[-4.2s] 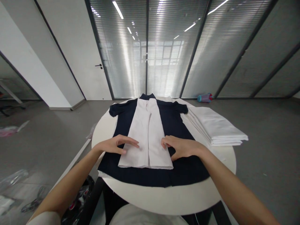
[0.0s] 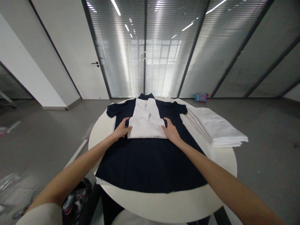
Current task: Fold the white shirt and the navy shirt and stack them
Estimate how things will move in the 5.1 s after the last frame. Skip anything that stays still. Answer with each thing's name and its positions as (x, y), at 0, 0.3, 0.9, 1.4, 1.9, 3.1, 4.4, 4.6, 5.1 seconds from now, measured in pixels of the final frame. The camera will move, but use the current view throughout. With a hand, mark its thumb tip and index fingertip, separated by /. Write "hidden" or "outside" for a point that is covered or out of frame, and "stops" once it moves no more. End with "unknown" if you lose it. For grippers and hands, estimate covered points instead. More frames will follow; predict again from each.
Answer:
left hand: (131, 127)/(129, 119) (131, 129)/(132, 120) (142, 130)/(143, 123) (146, 134)/(149, 126) (146, 109)/(146, 108) (153, 98)/(153, 99) (137, 113)/(135, 106) (137, 113)/(136, 109) (133, 118)/(131, 114)
right hand: (163, 126)/(164, 118) (162, 126)/(164, 118) (142, 133)/(146, 124) (147, 132)/(151, 123) (148, 132)/(151, 124) (148, 132)/(150, 126) (158, 111)/(159, 111) (156, 115)/(158, 112) (158, 118)/(162, 115)

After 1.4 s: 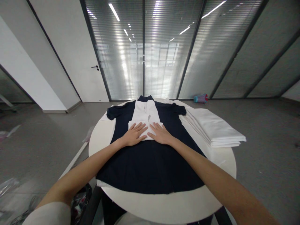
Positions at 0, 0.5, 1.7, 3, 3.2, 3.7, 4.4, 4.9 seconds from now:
left hand: (146, 135)/(149, 127) (145, 111)/(145, 109) (152, 100)/(152, 101) (137, 115)/(135, 108) (136, 115)/(135, 111) (133, 120)/(130, 116) (131, 134)/(132, 127) (144, 136)/(146, 128)
right hand: (146, 133)/(150, 125) (148, 133)/(150, 126) (148, 134)/(149, 127) (157, 113)/(158, 112) (155, 117)/(157, 114) (157, 119)/(161, 116) (162, 134)/(161, 126) (151, 136)/(150, 129)

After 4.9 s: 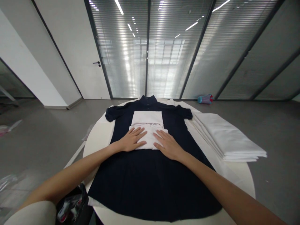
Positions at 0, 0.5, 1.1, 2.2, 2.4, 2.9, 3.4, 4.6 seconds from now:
white shirt: (148, 130) (148, 131) (149, 128) (149, 137) (149, 138) (149, 138) (151, 137) (226, 132)
left hand: (145, 144)/(148, 134) (139, 119)/(139, 110) (138, 112)/(137, 106) (130, 129)/(140, 127) (133, 123)/(140, 122) (149, 143)/(150, 129) (142, 146)/(148, 143) (221, 134)/(228, 123)
right hand: (154, 144)/(153, 135) (156, 118)/(156, 111) (159, 110)/(158, 108) (169, 129)/(160, 125) (167, 122)/(159, 120) (150, 138)/(151, 128) (157, 130)/(162, 127) (234, 126)/(233, 120)

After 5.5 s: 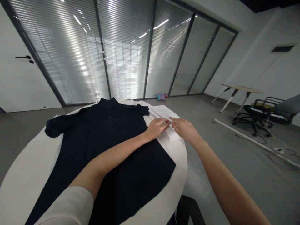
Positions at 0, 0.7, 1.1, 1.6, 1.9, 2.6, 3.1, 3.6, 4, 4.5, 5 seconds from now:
left hand: (169, 127)/(169, 124) (140, 134)/(139, 133) (91, 126)/(87, 120) (90, 131)/(88, 124) (95, 171)/(100, 150) outside (94, 151)/(97, 149) (98, 117)/(95, 114) (96, 118)/(92, 114) (79, 111)/(76, 110) (77, 114)/(75, 113)
right hand: (172, 123)/(168, 118) (153, 123)/(157, 113) (121, 120)/(123, 113) (123, 121)/(126, 116) (124, 140)/(124, 130) (157, 179)/(153, 180) (134, 153)/(134, 151) (121, 115)/(124, 110) (125, 106)/(128, 107) stops

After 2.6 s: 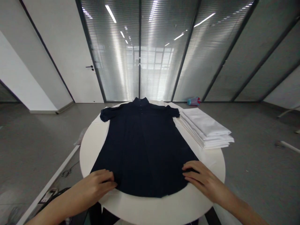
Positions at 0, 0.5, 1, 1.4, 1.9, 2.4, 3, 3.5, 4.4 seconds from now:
left hand: (109, 184)/(116, 191) (134, 136)/(135, 136) (134, 113)/(131, 110) (132, 113)/(128, 110) (120, 106)/(118, 105) (119, 108)/(117, 107) (163, 132)/(165, 125) (162, 124)/(162, 122) (153, 116)/(152, 114)
right hand: (187, 178)/(182, 178) (167, 146)/(165, 146) (153, 113)/(155, 109) (156, 107)/(158, 108) (158, 105)/(158, 106) (157, 105)/(159, 106) (165, 106)/(167, 106) (161, 100)/(165, 98) (163, 108)/(163, 108)

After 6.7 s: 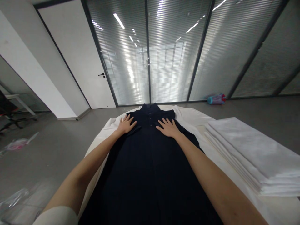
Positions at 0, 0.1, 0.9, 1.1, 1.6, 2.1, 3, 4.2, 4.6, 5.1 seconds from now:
navy shirt: (151, 160) (151, 160) (155, 159) (155, 160) (155, 161) (154, 161) (154, 160) (155, 163) (154, 166) (147, 168)
left hand: (136, 123)/(134, 118) (139, 125)/(138, 119) (148, 108)/(143, 102) (146, 110)/(146, 105) (157, 117)/(158, 111) (158, 116)/(156, 115) (155, 114)/(149, 109) (226, 209)/(234, 210) (232, 222)/(241, 224) outside/(184, 223)
right hand: (156, 126)/(159, 120) (156, 126)/(159, 120) (158, 126)/(159, 122) (158, 125)/(159, 122) (159, 125)/(159, 124) (159, 125)/(159, 124) (159, 125)/(159, 124) (173, 108)/(172, 109) (170, 108)/(170, 110) (172, 114)/(175, 113)

